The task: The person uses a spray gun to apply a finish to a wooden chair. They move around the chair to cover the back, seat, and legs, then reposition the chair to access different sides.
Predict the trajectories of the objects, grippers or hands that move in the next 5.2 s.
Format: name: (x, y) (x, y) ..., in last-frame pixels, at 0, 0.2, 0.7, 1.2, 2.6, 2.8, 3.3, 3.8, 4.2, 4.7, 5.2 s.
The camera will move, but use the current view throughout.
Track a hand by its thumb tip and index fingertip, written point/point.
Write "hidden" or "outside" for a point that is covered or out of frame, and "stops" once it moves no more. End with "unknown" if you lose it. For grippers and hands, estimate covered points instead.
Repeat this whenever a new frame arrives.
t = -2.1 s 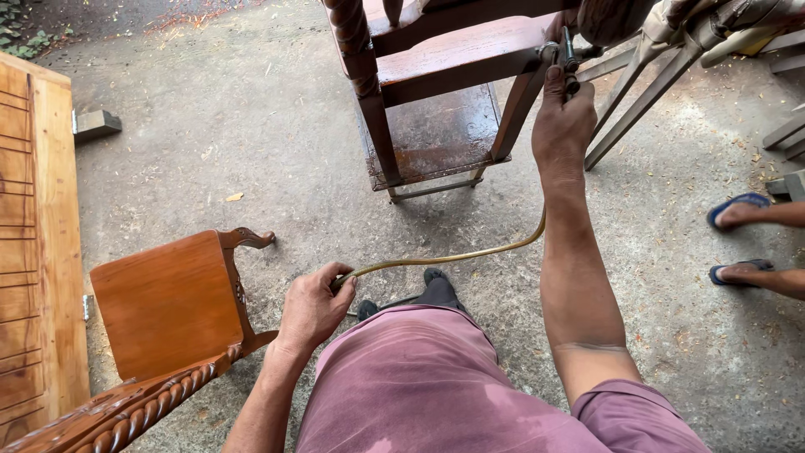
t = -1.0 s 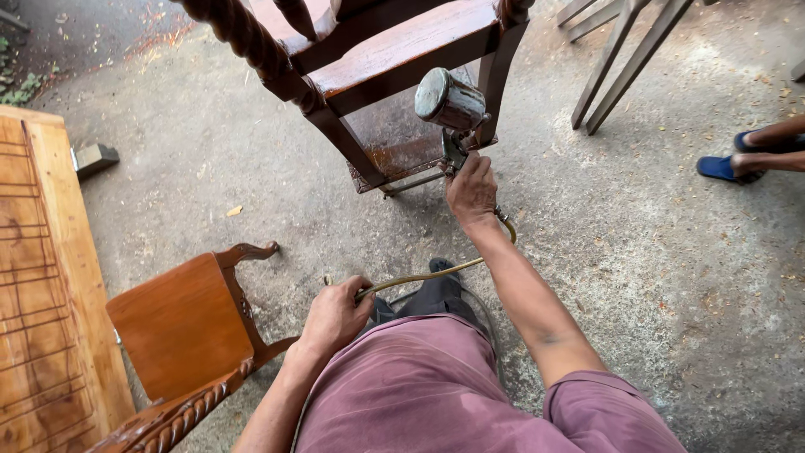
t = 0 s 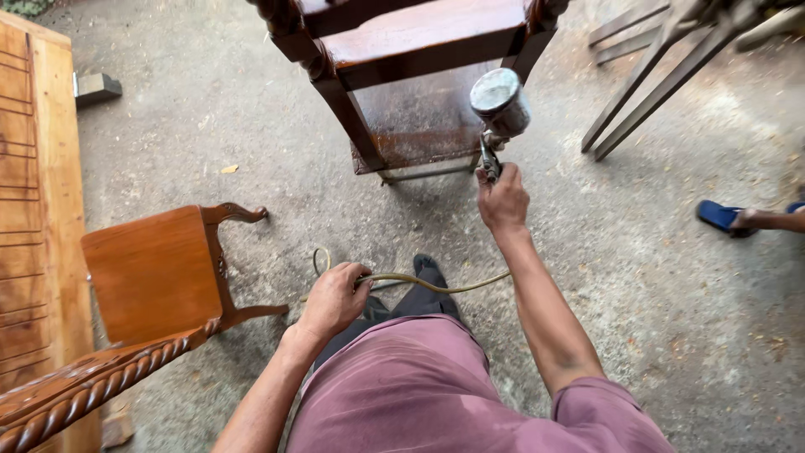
metal spray gun with cup: (496, 126) (564, 69) outside hidden (538, 141) (549, 140) outside hidden outside outside hidden
yellowish air hose: (434, 288) (468, 286) (561, 239) outside (582, 263) (597, 274) (746, 179) outside (747, 169) (709, 182) (795, 47)
left hand: (369, 282)/(368, 275) (380, 279)/(375, 273) (397, 259)/(391, 252) (471, 218)/(462, 208) (537, 251)/(530, 237) (547, 243)/(536, 238) (550, 205)/(538, 200) (548, 193)/(536, 189) (570, 199)/(554, 194) (566, 205)/(550, 202) (555, 203)/(544, 197)
right hand: (479, 171)/(503, 172) (538, 133)/(560, 138) outside unknown

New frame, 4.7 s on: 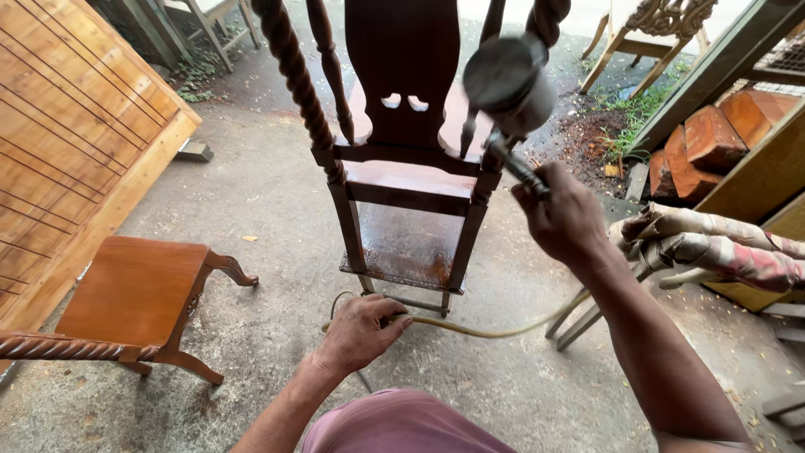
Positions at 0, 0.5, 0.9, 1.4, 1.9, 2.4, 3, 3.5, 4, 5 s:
metal spray gun with cup: (508, 120) (649, 25) (527, 79) (501, 163) (498, 167) (376, 194) (354, 175) (352, 61) (429, 47) outside
yellowish air hose: (497, 335) (492, 254) (504, 314) (477, 369) (406, 361) (294, 352) (305, 354) (316, 302) (369, 290) (327, 256)
left hand: (409, 323)/(404, 318) (398, 316)/(396, 311) (401, 325)/(396, 321) (396, 333)/(389, 328) (331, 322)/(328, 319) (269, 313)/(269, 309) (266, 315)/(264, 313) (264, 304)/(265, 299) (291, 288)/(291, 286) (288, 284)/(289, 280)
right hand: (522, 187)/(540, 187) (629, 63)/(622, 56) (540, 148)/(551, 154) (510, 223)/(525, 223) (478, 210)/(481, 229) (354, 239)/(362, 246) (343, 230)/(363, 236) (351, 121)/(389, 131) (429, 105)/(442, 119) (369, 4)/(394, 61)

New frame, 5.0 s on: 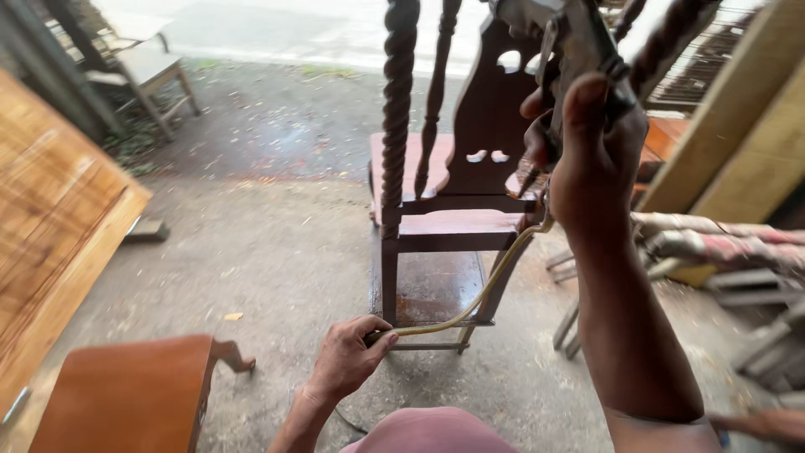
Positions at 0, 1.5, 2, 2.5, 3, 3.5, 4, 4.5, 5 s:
metal spray gun with cup: (572, 38) (446, 61) (405, 125) (431, 187) (515, 86) (488, 127) (486, 133) (553, 95) (473, 181)
yellowish air hose: (478, 302) (419, 337) (418, 354) (401, 377) (442, 317) (443, 343) (447, 343) (466, 309) (470, 371)
left hand: (394, 335)/(389, 331) (376, 323)/(375, 318) (370, 329)/(370, 323) (363, 330)/(364, 322) (366, 325)/(366, 323) (369, 323)/(366, 320) (371, 328)/(368, 327) (369, 322)/(365, 321) (372, 329)/(369, 327)
right hand: (603, 87)/(565, 123) (417, 62)/(479, 52) (385, 180)/(428, 178) (420, 239)/(438, 244) (521, 125)/(538, 138) (492, 189)/(515, 195) (492, 200)/(516, 201) (552, 136)/(576, 141) (491, 238)/(516, 239)

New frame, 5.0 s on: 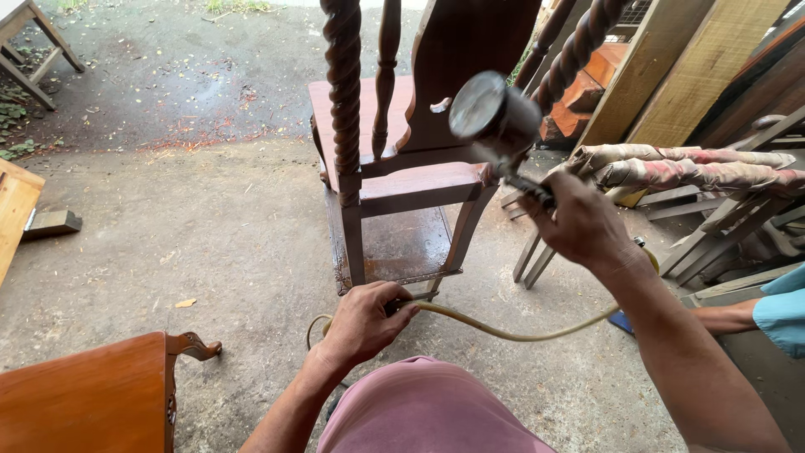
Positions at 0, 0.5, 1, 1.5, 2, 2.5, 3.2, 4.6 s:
metal spray gun with cup: (503, 141) (741, 54) (595, 167) (575, 150) (501, 135) (697, 84) (583, 16) (627, 11)
yellowish air hose: (522, 338) (529, 252) (460, 335) (450, 321) (439, 327) (479, 274) (459, 291) (513, 318)
left hand: (414, 309)/(408, 307) (408, 301)/(402, 300) (388, 294)/(381, 289) (394, 295)/(385, 291) (392, 292)/(386, 288) (391, 289)/(385, 286) (394, 295)/(390, 291) (417, 297)/(413, 285)
right hand: (527, 201)/(550, 200) (685, 80)/(684, 92) (565, 215)/(548, 224) (539, 210)/(534, 212) (497, 222)/(488, 215) (644, 122)/(625, 133) (552, 89)/(545, 102) (605, 14)/(635, 39)

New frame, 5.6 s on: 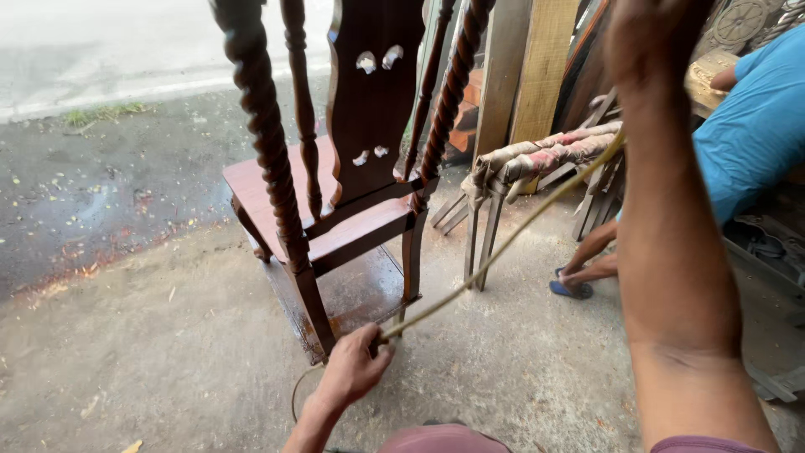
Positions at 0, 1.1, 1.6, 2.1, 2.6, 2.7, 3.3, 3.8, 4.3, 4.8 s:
metal spray gun with cup: hidden (541, 154) (464, 216) (434, 235) (443, 255) (410, 275) (356, 294) (275, 247) (299, 211) (295, 247)
yellowish air hose: (503, 249) (517, 319) (507, 349) (479, 344) (445, 385) (432, 395) (330, 374) (254, 311) (230, 245) (187, 244)
left hand: (389, 342)/(377, 339) (436, 375)/(420, 374) (452, 382)/(433, 382) (445, 358)/(427, 361) (397, 407)/(388, 403) (382, 426)/(375, 419) (291, 399)/(273, 389) (229, 304)/(221, 298) (208, 223)/(202, 220) (194, 197)/(195, 193)
right hand: outside (560, 195)/(531, 204) (473, 223)/(465, 246) (434, 243)/(435, 262) (454, 296)/(445, 288) (436, 313)/(427, 301) (364, 337)/(359, 322) (282, 276)/(287, 261) (279, 234)/(297, 228) (257, 255)/(274, 271)

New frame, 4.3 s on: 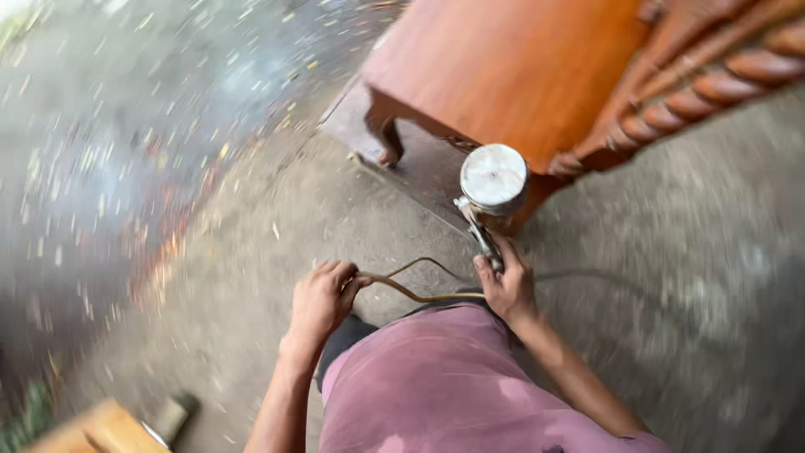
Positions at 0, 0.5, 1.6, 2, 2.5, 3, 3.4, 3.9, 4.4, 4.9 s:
metal spray gun with cup: (484, 205) (533, 276) hidden hidden (785, 212) (637, 141) outside outside (576, 82) (547, 157)
yellowish air hose: (421, 298) (366, 322) (368, 394) (359, 372) (343, 315) (342, 269) (367, 199) (364, 140) (338, 185) (338, 202)
left hand: (368, 277)/(355, 275) (327, 251)/(321, 242) (337, 204)/(345, 196) (345, 200)/(351, 194) (336, 205)/(343, 196) (332, 182)/(339, 172) (354, 138)/(359, 136) (363, 110)/(371, 110) (363, 131)/(370, 131) (352, 148)/(358, 145)
right hand: (482, 256)/(490, 231) (483, 308)/(500, 310) unknown

